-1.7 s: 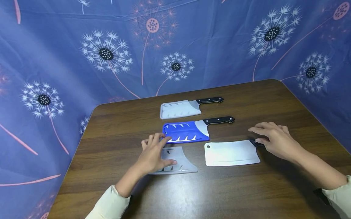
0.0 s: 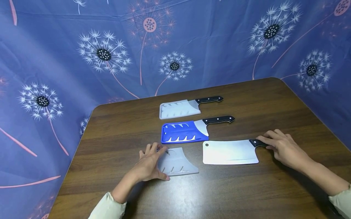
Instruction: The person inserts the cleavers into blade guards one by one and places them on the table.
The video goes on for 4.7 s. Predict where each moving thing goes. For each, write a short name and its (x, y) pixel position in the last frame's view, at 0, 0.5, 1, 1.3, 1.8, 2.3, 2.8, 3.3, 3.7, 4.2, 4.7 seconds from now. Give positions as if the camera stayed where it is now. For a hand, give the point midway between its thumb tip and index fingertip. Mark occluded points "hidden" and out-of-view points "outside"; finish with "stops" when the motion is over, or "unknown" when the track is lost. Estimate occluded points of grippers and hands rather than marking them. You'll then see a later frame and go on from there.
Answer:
steel cleaver with black handle: (240, 151) (242, 144) (244, 135) (245, 134) (244, 134) (244, 134) (244, 135) (241, 135) (240, 136) (239, 140) (231, 143)
translucent white blade guard: (169, 162) (173, 156) (169, 144) (168, 141) (168, 142) (168, 142) (168, 142) (166, 143) (167, 143) (168, 145) (174, 147)
left hand: (172, 164) (173, 157) (169, 148) (168, 145) (167, 145) (168, 146) (167, 146) (165, 146) (166, 146) (166, 148) (171, 149)
right hand: (270, 143) (278, 139) (286, 133) (289, 132) (287, 133) (288, 132) (288, 133) (286, 134) (286, 134) (283, 136) (272, 136)

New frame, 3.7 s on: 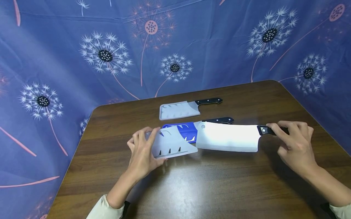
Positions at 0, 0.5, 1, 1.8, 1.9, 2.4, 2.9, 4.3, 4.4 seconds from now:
steel cleaver with black handle: (240, 136) (238, 140) (230, 143) (222, 147) (220, 147) (217, 147) (215, 146) (216, 151) (215, 152)
translucent white blade guard: (167, 143) (169, 145) (174, 147) (179, 150) (180, 150) (178, 150) (177, 150) (178, 156) (178, 157)
left hand: (166, 146) (167, 148) (172, 149) (177, 152) (177, 152) (176, 152) (175, 153) (176, 158) (176, 159)
right hand: (284, 134) (281, 136) (271, 137) (260, 138) (257, 139) (253, 138) (251, 137) (250, 142) (250, 142)

